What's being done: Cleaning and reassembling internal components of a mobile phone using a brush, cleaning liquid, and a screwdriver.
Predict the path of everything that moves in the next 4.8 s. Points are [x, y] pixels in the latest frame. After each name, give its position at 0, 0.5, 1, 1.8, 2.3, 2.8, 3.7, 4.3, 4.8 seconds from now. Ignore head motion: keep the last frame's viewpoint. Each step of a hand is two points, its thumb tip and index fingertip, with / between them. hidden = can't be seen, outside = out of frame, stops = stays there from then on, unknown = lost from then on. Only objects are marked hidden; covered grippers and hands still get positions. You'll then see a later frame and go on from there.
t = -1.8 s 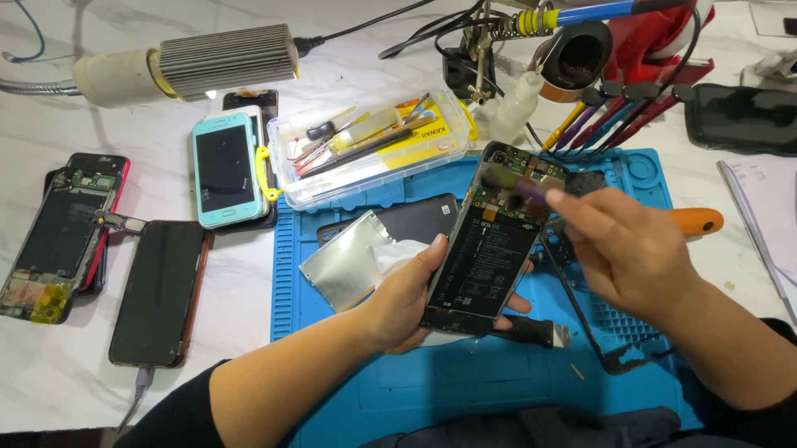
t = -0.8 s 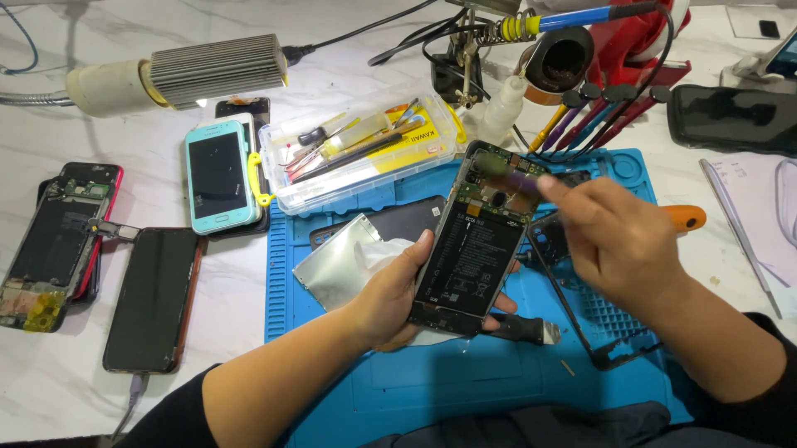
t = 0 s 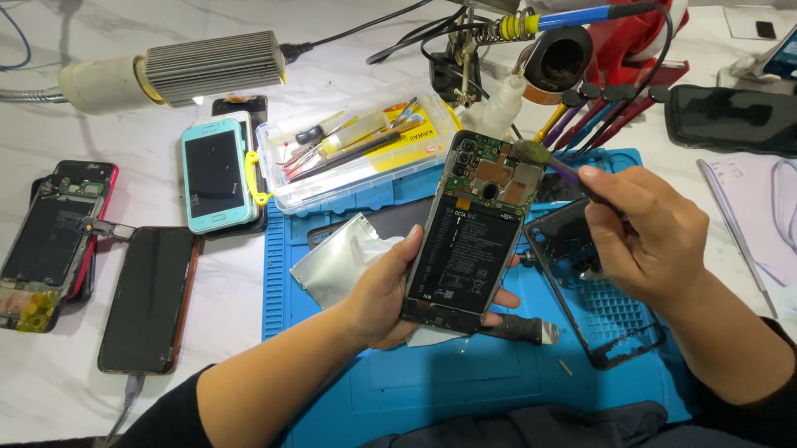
opened phone with exposed battery: [473, 233] [475, 234] [479, 240] [484, 244] [463, 224] [461, 226] [427, 193] [405, 185] [406, 183]
purple and green toothbrush: [580, 182] [580, 167] [550, 196] [592, 153] [562, 187] [580, 177] [519, 242] [504, 290] [497, 282]
left hand: [419, 228]/[501, 233] [421, 228]/[502, 238] [427, 231]/[506, 251] [431, 235]/[513, 254] [413, 215]/[496, 225] [409, 215]/[495, 223] [379, 195]/[457, 179] [359, 187]/[436, 169] [361, 188]/[441, 176]
right hand: [596, 201]/[589, 175] [593, 191]/[582, 170] [585, 207]/[561, 193] [608, 173]/[598, 152] [602, 191]/[569, 186] [608, 188]/[585, 183] [553, 251]/[518, 244] [523, 294]/[490, 297] [516, 288]/[483, 290]

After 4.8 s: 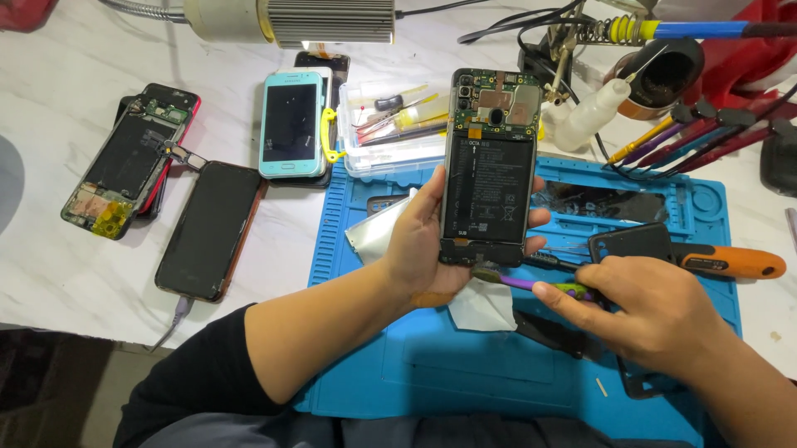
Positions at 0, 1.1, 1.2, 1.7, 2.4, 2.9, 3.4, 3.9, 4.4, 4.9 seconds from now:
opened phone with exposed battery: [491, 168] [503, 175] [499, 173] [513, 185] [488, 155] [461, 142] [471, 154] [465, 153] [454, 141] [455, 138]
purple and green toothbrush: [550, 287] [479, 357] [473, 356] [476, 344] [483, 342] stops
white tissue: [481, 306] [481, 306] [481, 306] [481, 306] [481, 306] [476, 284] [787, 181] [747, 179] stops
black phone midframe: [643, 305] [643, 305] [643, 305] [643, 305] [643, 305] [643, 305] [643, 305] [644, 309] [679, 280] [555, 200]
left hand: [444, 163]/[528, 168] [453, 171]/[538, 179] [451, 169]/[534, 176] [464, 182]/[545, 189] [432, 164]/[518, 157] [403, 154]/[495, 137] [419, 159]/[504, 148] [416, 157]/[495, 145] [383, 143]/[495, 131] [359, 145]/[465, 138]
right hand: [574, 297]/[541, 292] [515, 384]/[493, 356] [522, 384]/[492, 373] [518, 372]/[502, 353] [545, 326]/[537, 317] [527, 319]/[494, 294] outside [673, 305]/[691, 282] [682, 247]/[690, 239] [592, 166]/[578, 178]

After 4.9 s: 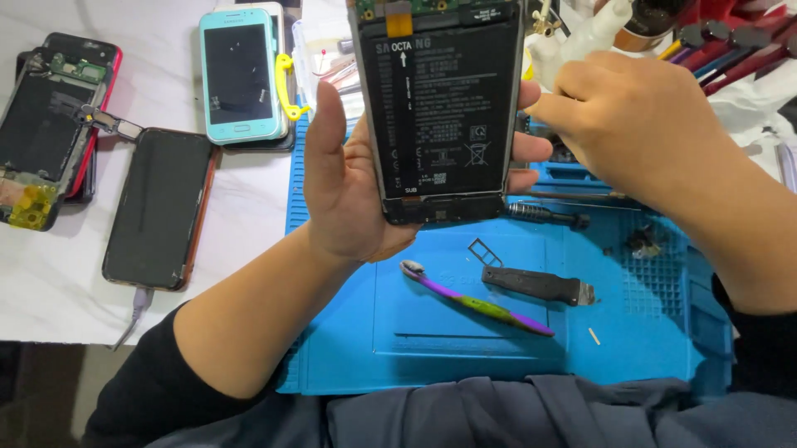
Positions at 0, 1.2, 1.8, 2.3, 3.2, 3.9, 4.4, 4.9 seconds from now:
opened phone with exposed battery: [440, 75] [440, 76] [434, 81] [443, 89] [451, 93] [442, 87] [438, 90] [447, 92]
gray metal precision screwdriver: [536, 214] [536, 214] [536, 214] [536, 214] [538, 220] [531, 223] [605, 196] [575, 208]
left hand: [321, 92]/[452, 74] [367, 95]/[485, 74] [370, 97]/[472, 69] [386, 101]/[480, 82] [396, 110]/[492, 93] [390, 109]/[482, 87] [385, 105]/[475, 74] [392, 101]/[479, 80]
right hand: [587, 105]/[571, 121] [562, 92]/[547, 97] [592, 183]/[582, 162] [569, 237]/[566, 212] [529, 231]/[530, 211] [513, 216]/[524, 218] [625, 197]/[588, 176] [590, 226]/[551, 179]

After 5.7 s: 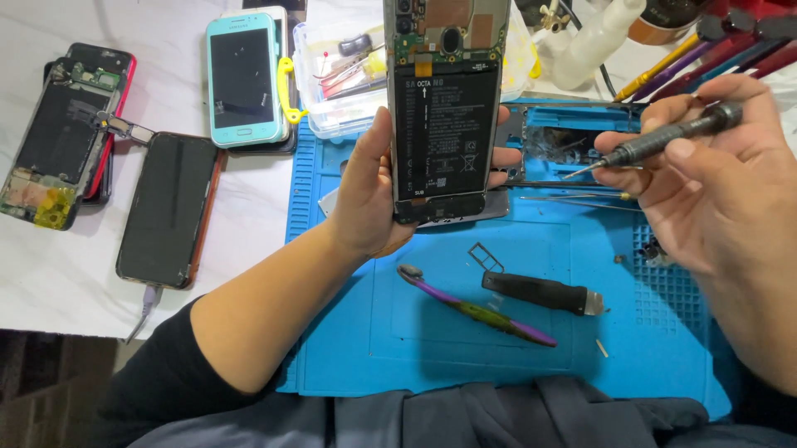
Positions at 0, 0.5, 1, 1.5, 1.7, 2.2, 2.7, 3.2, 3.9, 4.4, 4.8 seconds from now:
opened phone with exposed battery: [445, 102] [481, 114] [458, 146] [440, 140] [436, 142] [433, 135] [393, 99] [400, 107] [408, 111] [457, 162] [463, 169]
gray metal precision screwdriver: [658, 139] [652, 119] [642, 121] [629, 125] [623, 133] [599, 160] [560, 211] [530, 229] [554, 214] [639, 172] [643, 171]
left hand: [387, 116]/[483, 90] [447, 147]/[470, 122] [410, 118]/[515, 130] [375, 98]/[496, 126] [374, 97]/[501, 121] [376, 99]/[476, 92] [331, 73]/[441, 61] [338, 77]/[444, 61] [349, 78]/[453, 66] [408, 95]/[520, 128] [420, 101]/[530, 124]
right hand: [667, 146]/[698, 98] [652, 132]/[689, 66] [646, 128]/[679, 64] [621, 146]/[667, 65] [607, 159]/[655, 78] [588, 178]/[627, 125] [546, 227]/[595, 207] [512, 246]/[528, 222] [534, 229]/[553, 205] [615, 183]/[665, 168] [616, 182]/[665, 167]

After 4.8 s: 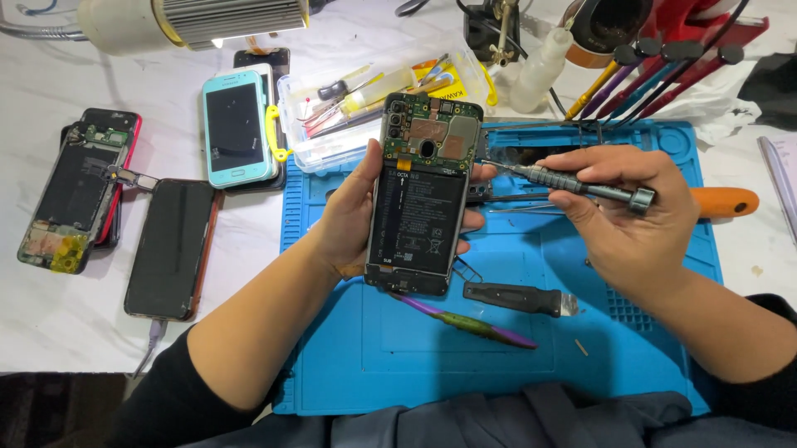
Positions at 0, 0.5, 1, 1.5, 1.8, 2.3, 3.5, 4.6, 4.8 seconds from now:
opened phone with exposed battery: [422, 194] [422, 193] [422, 190] [425, 193] [424, 193] [425, 194] [423, 191] [442, 214] [444, 214]
gray metal precision screwdriver: [573, 184] [571, 186] [564, 189] [566, 190] [577, 191] [584, 190] [589, 174] [613, 180] [607, 186]
left hand: [376, 140]/[477, 151] [376, 139]/[479, 159] [372, 136]/[478, 157] [380, 143]/[478, 157] [380, 141]/[475, 157] [379, 144]/[476, 158] [377, 144]/[475, 154] [404, 161]/[495, 188] [409, 164]/[498, 191]
right hand: [555, 195]/[591, 179] [557, 198]/[591, 182] [547, 207]/[581, 190] [548, 207]/[583, 190] [558, 207]/[599, 183] [564, 204]/[611, 175] [574, 182]/[606, 152] [600, 188]/[679, 148] [595, 195]/[666, 152]

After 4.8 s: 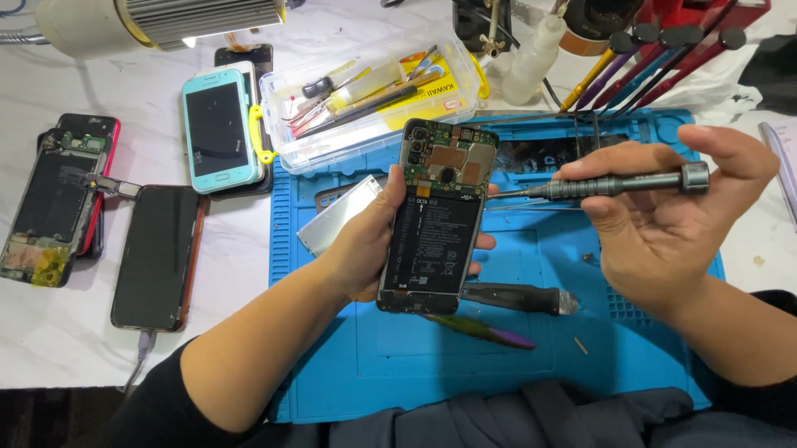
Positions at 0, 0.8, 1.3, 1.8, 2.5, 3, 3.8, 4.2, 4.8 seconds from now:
opened phone with exposed battery: [436, 217] [384, 190] [376, 163] [391, 183] [417, 209] stops
gray metal precision screwdriver: [605, 187] [589, 177] [604, 160] [570, 166] [532, 184] [535, 182] [541, 173] [542, 173] [550, 168]
left hand: [397, 166]/[491, 190] [344, 131]/[435, 169] [316, 120]/[413, 119] [342, 133]/[437, 154] [371, 153]/[467, 196] [369, 152]/[463, 179] [371, 156]/[463, 181] [370, 154]/[465, 190] [369, 152]/[461, 177]
right hand: [593, 195]/[668, 150] [579, 191]/[630, 143] [594, 170]/[651, 123] [557, 177]/[616, 124] [532, 198]/[553, 158] [533, 196]/[555, 157] [540, 185]/[566, 149] [539, 184]/[568, 147] [548, 179]/[577, 140]

